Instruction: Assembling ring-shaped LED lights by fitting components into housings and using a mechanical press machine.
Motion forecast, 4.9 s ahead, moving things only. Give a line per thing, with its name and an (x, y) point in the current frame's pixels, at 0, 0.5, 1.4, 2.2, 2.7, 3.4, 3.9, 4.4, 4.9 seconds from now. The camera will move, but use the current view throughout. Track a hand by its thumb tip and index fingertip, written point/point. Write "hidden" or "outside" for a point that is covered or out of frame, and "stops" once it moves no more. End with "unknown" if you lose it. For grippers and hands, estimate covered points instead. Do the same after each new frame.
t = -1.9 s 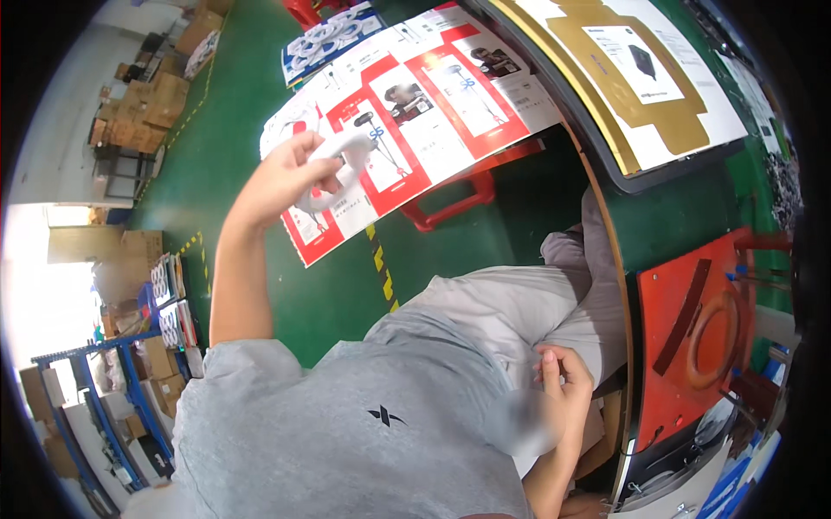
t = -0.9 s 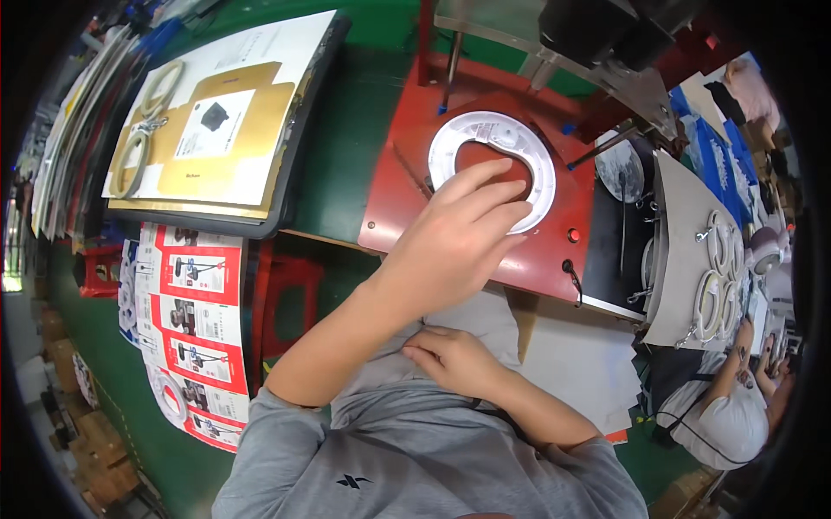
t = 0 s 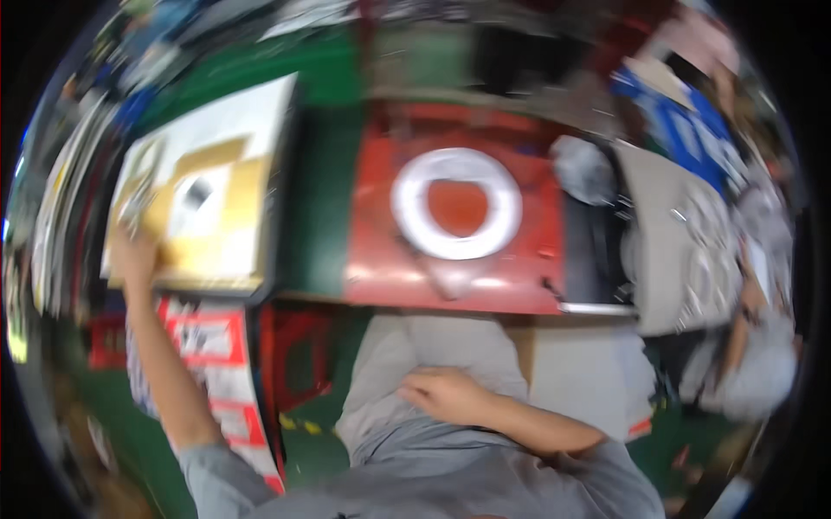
translucent toothed ring with grey strap and clasp: (131, 208) (172, 244) (324, 363) (458, 358) (486, 344) (456, 313) (445, 313) (423, 330) (502, 363)
black toothbrush: (598, 230) (598, 230) (598, 230) (598, 230) (598, 230) (593, 219) (591, 200) (605, 216) (585, 268)
left hand: (135, 232)/(121, 223) (137, 255)/(138, 264) (296, 342)/(296, 329) (396, 383)/(384, 354) (422, 368)/(411, 335) (400, 327)/(399, 295) (395, 324)/(393, 295) (373, 328)/(370, 302) (424, 334)/(424, 296)
right hand: (403, 397)/(405, 392) (394, 396)/(398, 393) (366, 376)/(375, 404) (520, 329)/(509, 367) (558, 306)/(536, 362) (590, 242)/(604, 234) (597, 211)/(600, 211) (613, 239)/(615, 233) (616, 304)/(609, 281)

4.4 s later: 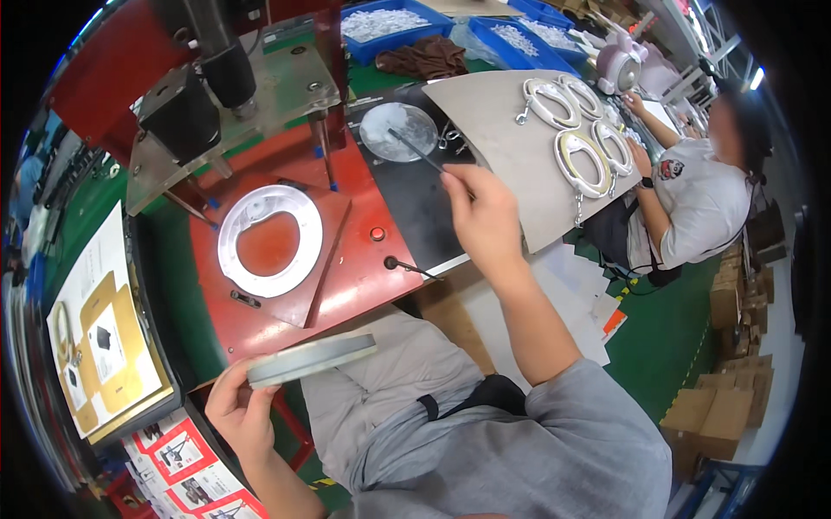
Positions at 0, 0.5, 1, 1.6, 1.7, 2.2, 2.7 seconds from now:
translucent toothed ring with grey strap and clasp: (312, 359) (333, 369) (349, 388) (332, 397) (321, 386) (283, 337) (287, 256)
black toothbrush: (430, 161) (404, 230) (349, 307) (434, 161) (437, 173) (423, 174) (429, 178)
left hand: (270, 380)/(256, 360) (264, 375)/(239, 346) (268, 383)/(248, 358) (256, 390)/(237, 373) (248, 388)/(231, 369) (235, 366)/(220, 347) (235, 287)/(225, 286)
right hand: (449, 177)/(449, 170) (457, 244)/(437, 226) (427, 289)/(395, 282) (489, 194)/(475, 170) (463, 200)/(454, 180) (435, 194)/(433, 174) (271, 329)/(270, 297)

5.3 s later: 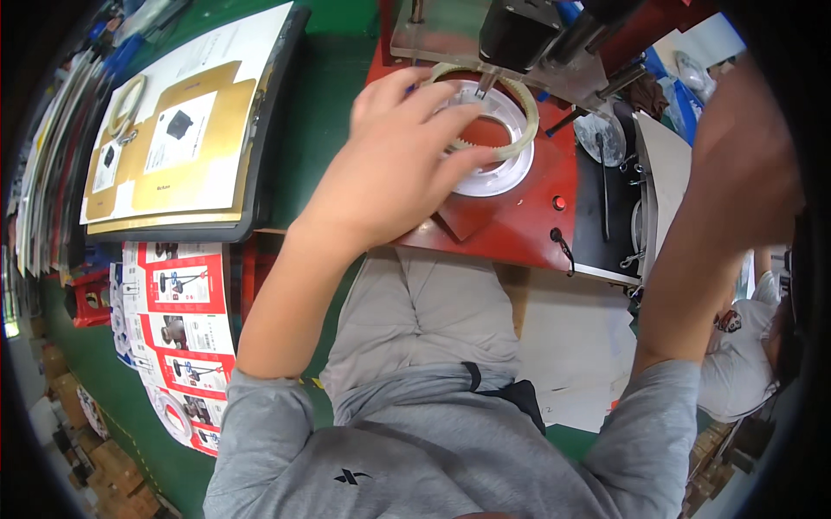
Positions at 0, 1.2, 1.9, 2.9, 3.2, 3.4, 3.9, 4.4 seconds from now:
translucent toothed ring with grey strap and clasp: (478, 113) (473, 112) (466, 118) (468, 117) (474, 124) (471, 130) stops
left hand: (465, 150)/(461, 112) (362, 167)/(349, 136) (433, 181)/(439, 169) (420, 199)/(432, 171) (418, 199)/(430, 171) (412, 201)/(423, 171) (410, 158)/(405, 145) (425, 141)/(423, 117)
right hand: (755, 138)/(755, 118) (556, 190)/(555, 163) (501, 170)/(494, 153) (494, 174)/(490, 152) (489, 183)/(486, 162) (480, 188)/(477, 168) (469, 191)/(468, 172) (475, 191)/(481, 153)

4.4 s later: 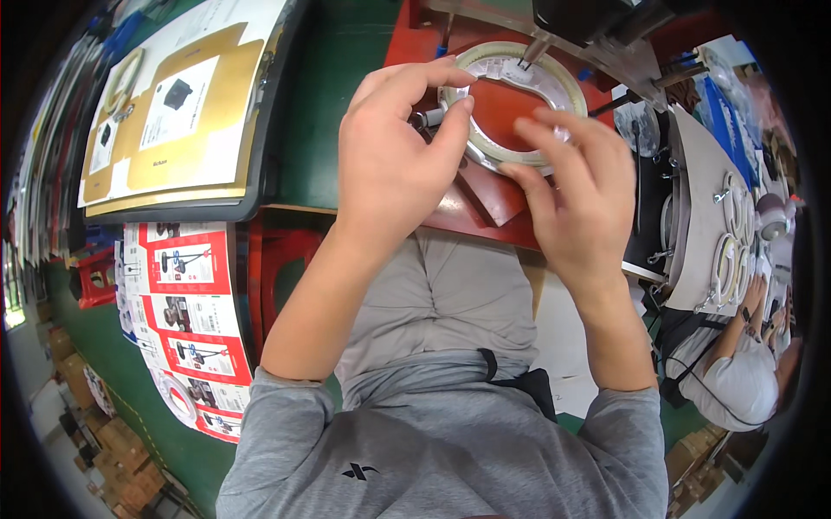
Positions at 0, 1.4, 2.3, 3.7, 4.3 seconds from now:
white plastic ring housing: (509, 114) (509, 114) (509, 114) (514, 114) (491, 241)
translucent toothed ring with grey strap and clasp: (514, 106) (510, 112) (507, 113) (515, 110) (498, 257)
left hand: (465, 109)/(464, 82) (467, 101)/(468, 70) (461, 84)/(462, 66) (469, 85)/(441, 61) (445, 315)/(445, 267)
right hand: (516, 169)/(528, 128) (564, 88)/(552, 58) (567, 84)/(551, 64) unknown

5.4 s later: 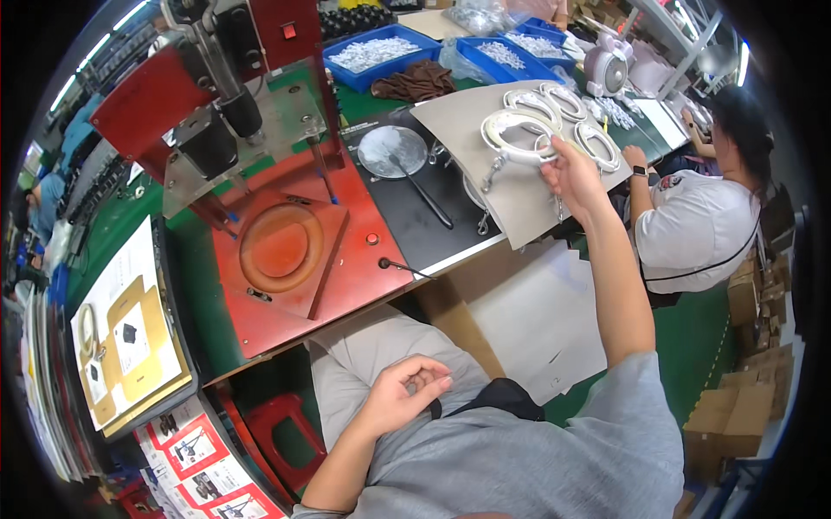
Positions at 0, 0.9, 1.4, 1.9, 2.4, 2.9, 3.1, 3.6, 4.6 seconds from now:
white plastic ring housing: (519, 136) (486, 114) (481, 115) (475, 116) (467, 118) stops
white plastic ring housing: outside outside outside outside outside (264, 292) (267, 252) (276, 251) (276, 251)
translucent toothed ring with grey strap and clasp: (519, 139) (486, 116) (481, 117) (475, 118) (467, 119) stops
left hand: (446, 385)/(446, 376) (432, 381)/(429, 374) (389, 384)/(385, 379) (208, 518)/outside outside (296, 311)/(275, 279) (313, 270)/(296, 242) (254, 341)/(251, 316) (90, 344)/(86, 354)
right hand: (557, 136)/(545, 149) (506, 112)/(520, 132) (496, 101)/(500, 104) (364, 393)/(375, 397) (350, 396)/(354, 394) (349, 411)/(352, 409) (347, 415)/(351, 412) (295, 317)/(276, 285) (359, 399)/(351, 391)

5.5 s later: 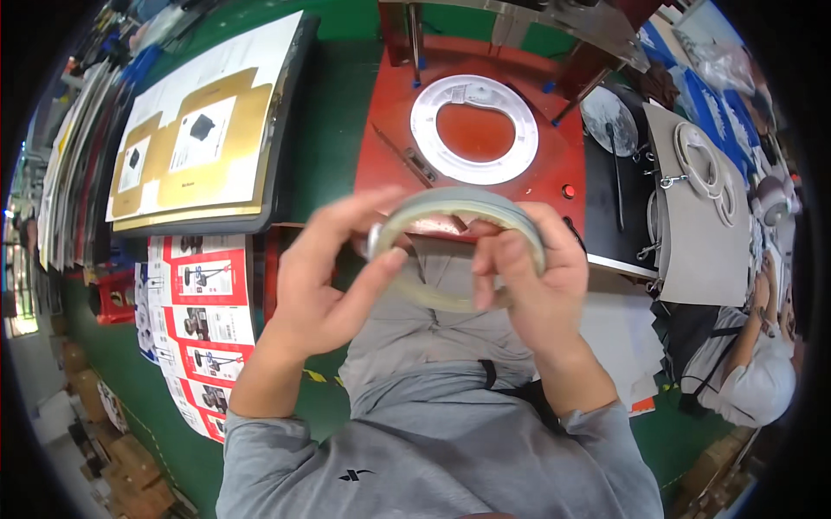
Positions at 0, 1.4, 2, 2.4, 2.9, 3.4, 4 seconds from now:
translucent toothed ring with grey strap and clasp: (457, 249) (492, 243) (485, 256) (483, 263) (491, 283) (480, 307) (472, 296)
black toothbrush: (617, 178) (615, 167) (622, 145) (637, 171) (605, 225) (524, 238) (630, 173)
left hand: (392, 257)/(387, 197) (414, 258)/(414, 220) (402, 259)/(406, 229) (392, 250)/(401, 217) (403, 252)/(420, 217) (369, 250)/(398, 222) (376, 257)/(377, 225)
right hand: (488, 257)/(469, 224) (615, 184)/(624, 175) (630, 164)/(632, 160) (642, 191)/(643, 182) (638, 265)/(632, 236) (604, 280)/(591, 248) (632, 210)/(636, 188)

